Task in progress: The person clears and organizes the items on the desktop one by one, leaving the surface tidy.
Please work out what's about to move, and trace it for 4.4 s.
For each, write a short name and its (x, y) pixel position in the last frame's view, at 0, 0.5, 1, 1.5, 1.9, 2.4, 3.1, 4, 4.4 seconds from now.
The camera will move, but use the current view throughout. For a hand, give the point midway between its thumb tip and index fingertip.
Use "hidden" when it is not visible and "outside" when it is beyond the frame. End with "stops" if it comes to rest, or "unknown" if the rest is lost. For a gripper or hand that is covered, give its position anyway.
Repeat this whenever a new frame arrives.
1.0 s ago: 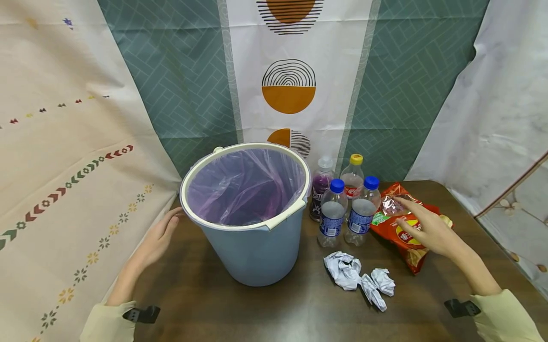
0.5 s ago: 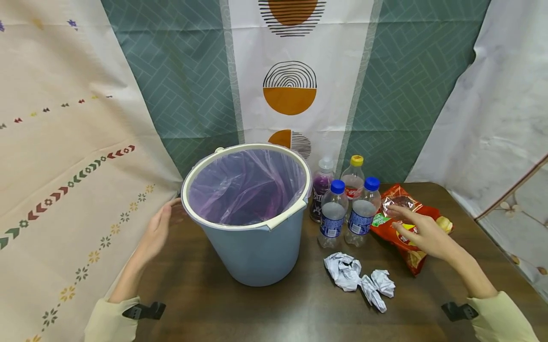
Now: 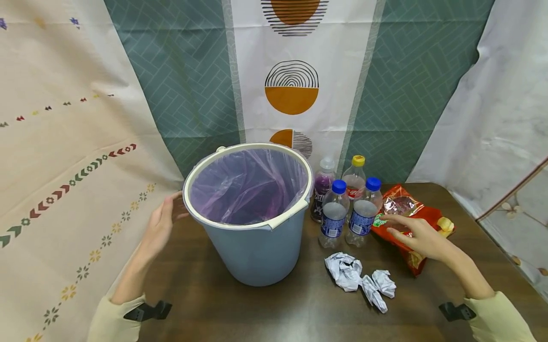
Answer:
crumpled white paper ball: (384, 282) (384, 282) (384, 282) (384, 282) (382, 282) (382, 278) (373, 256) (362, 244) (358, 236)
left hand: (174, 195) (176, 189) (182, 186) stops
right hand: (383, 226) (377, 239) (371, 254) (371, 275) (376, 288) (378, 284) (367, 260) (355, 245) (353, 238)

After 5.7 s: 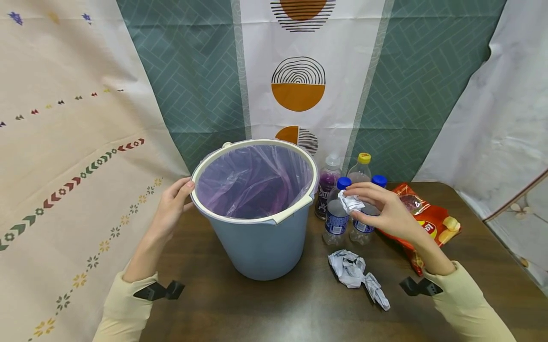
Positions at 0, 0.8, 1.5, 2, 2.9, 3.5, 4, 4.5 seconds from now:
crumpled white paper ball: (351, 201) (346, 190) (342, 182) (337, 175) (328, 166) (317, 163) (306, 162) (295, 162)
right hand: (349, 206) (343, 192) (339, 183) (335, 175) (326, 165) (315, 163) (303, 162) (290, 162)

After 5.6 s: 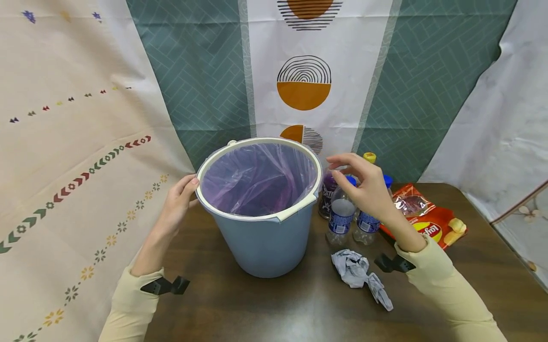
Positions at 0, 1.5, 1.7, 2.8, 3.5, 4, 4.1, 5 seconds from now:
crumpled white paper ball: (343, 259) (343, 259) (343, 260) (340, 266) (333, 253) (335, 246) (335, 244) (337, 222)
right hand: (329, 167) (333, 260) (333, 262) (335, 269) (326, 256) (325, 248) (324, 246) (328, 223)

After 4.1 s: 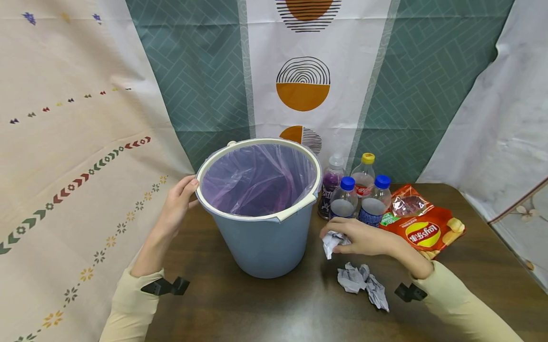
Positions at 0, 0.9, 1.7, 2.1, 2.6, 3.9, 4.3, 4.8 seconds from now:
crumpled white paper ball: (334, 243) (336, 221) (338, 206) (337, 200) (337, 193) (316, 164) (304, 164) hidden
right hand: (324, 246) (328, 223) (333, 207) (331, 203) (331, 194) (314, 165) (299, 165) (297, 168)

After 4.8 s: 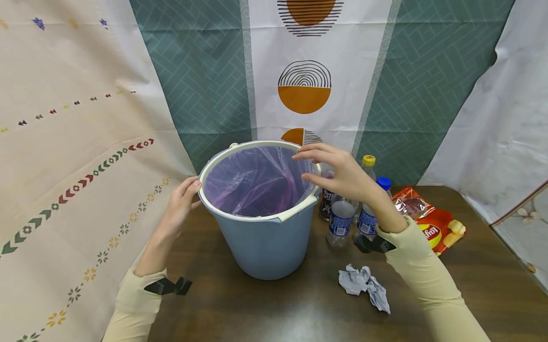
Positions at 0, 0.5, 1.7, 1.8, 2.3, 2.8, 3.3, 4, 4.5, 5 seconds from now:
right hand: (298, 169) (317, 175) (332, 217) (331, 221) (333, 241) (344, 260) (352, 277) (349, 274) (336, 282) (339, 290)

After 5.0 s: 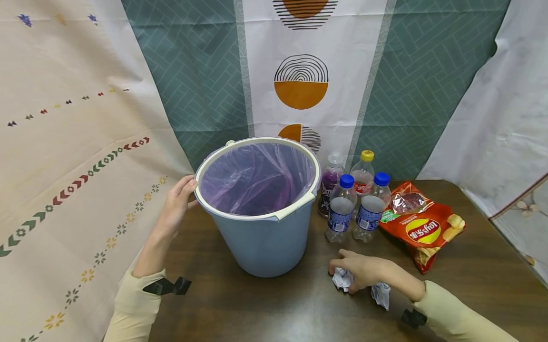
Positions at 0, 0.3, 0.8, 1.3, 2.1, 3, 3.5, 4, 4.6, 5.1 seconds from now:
crumpled white paper ball: (343, 279) (342, 272) (341, 258) (339, 248) (339, 228) (339, 198) (335, 182) (337, 172) (294, 163) hidden
right hand: (338, 286) (337, 277) (335, 262) (332, 252) (332, 231) (334, 203) (331, 188) (336, 179) (293, 168) (294, 170)

